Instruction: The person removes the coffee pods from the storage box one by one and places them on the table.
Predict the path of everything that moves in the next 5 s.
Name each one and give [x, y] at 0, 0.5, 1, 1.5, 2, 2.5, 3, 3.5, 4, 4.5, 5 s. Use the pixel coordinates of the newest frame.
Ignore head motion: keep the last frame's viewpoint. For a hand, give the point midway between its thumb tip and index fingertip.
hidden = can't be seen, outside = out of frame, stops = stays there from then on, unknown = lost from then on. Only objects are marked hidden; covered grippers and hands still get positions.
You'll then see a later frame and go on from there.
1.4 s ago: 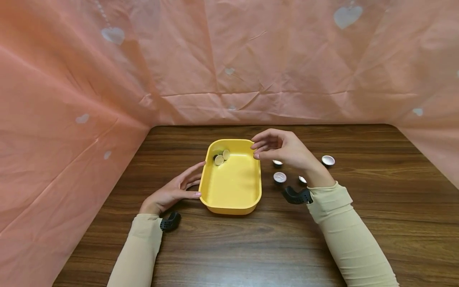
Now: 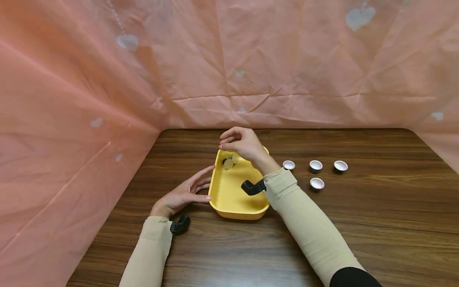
green coffee pod: [235, 159] [235, 159] [234, 159] [234, 159] [234, 159] [232, 156] [237, 151] [238, 148] [240, 150] [246, 157] [247, 157]
right hand: [224, 142] [227, 147] [234, 154] [238, 159] [236, 160] [235, 156] [241, 152] [242, 148] [245, 150] [253, 155] [254, 156]

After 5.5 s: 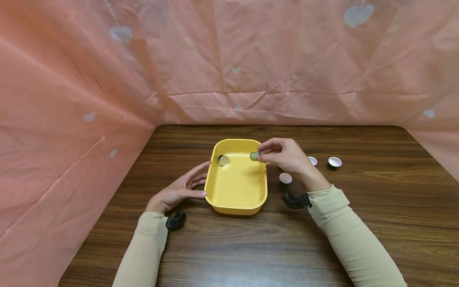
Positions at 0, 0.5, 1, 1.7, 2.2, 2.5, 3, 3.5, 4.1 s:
green coffee pod: [255, 156] [283, 154] [313, 162] [328, 165] [336, 164] [337, 165] [338, 167] [337, 167] [337, 171]
right hand: [262, 154] [290, 152] [319, 160] [336, 162] [345, 161] [346, 161] [345, 163] [343, 164] [341, 169]

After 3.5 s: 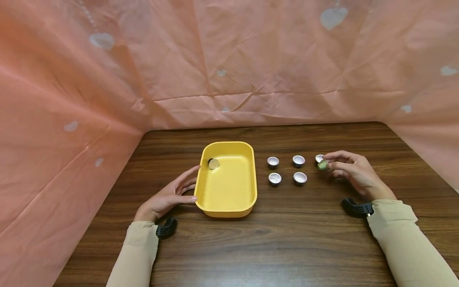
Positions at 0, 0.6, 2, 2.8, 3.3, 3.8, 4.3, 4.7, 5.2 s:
green coffee pod: [323, 165] [323, 168] [322, 175] stops
right hand: [329, 161] [327, 166] [324, 173] [325, 174] [329, 166] [334, 153] [339, 141] [341, 139] [330, 140]

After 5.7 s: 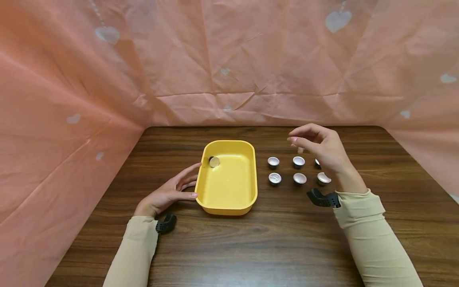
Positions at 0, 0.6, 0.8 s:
right hand: [295, 138] [237, 136] [229, 138]

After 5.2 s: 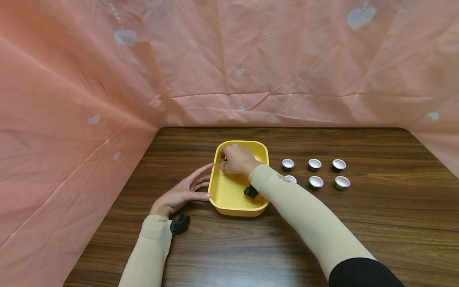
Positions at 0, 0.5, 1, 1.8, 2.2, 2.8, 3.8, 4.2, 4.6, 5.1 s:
black coffee pod with silver lid: [224, 163] [225, 162] [224, 164] [225, 163] [224, 161] [223, 155] [254, 144] [274, 151] [291, 164] [304, 180]
right hand: [228, 163] [229, 162] [228, 163] [228, 161] [228, 160] [229, 154] [260, 142] [280, 150] [296, 162] [308, 179]

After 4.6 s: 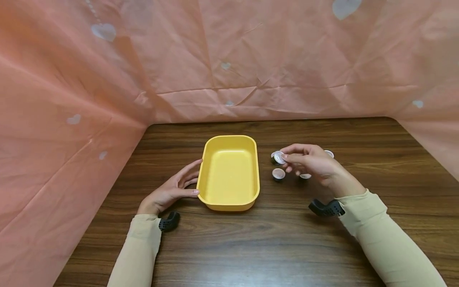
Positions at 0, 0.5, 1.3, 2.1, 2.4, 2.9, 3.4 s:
black coffee pod with silver lid: [279, 158] [292, 174] [296, 189] stops
right hand: [284, 156] [296, 173] [302, 186] [305, 180] [311, 174] [303, 174] [300, 178]

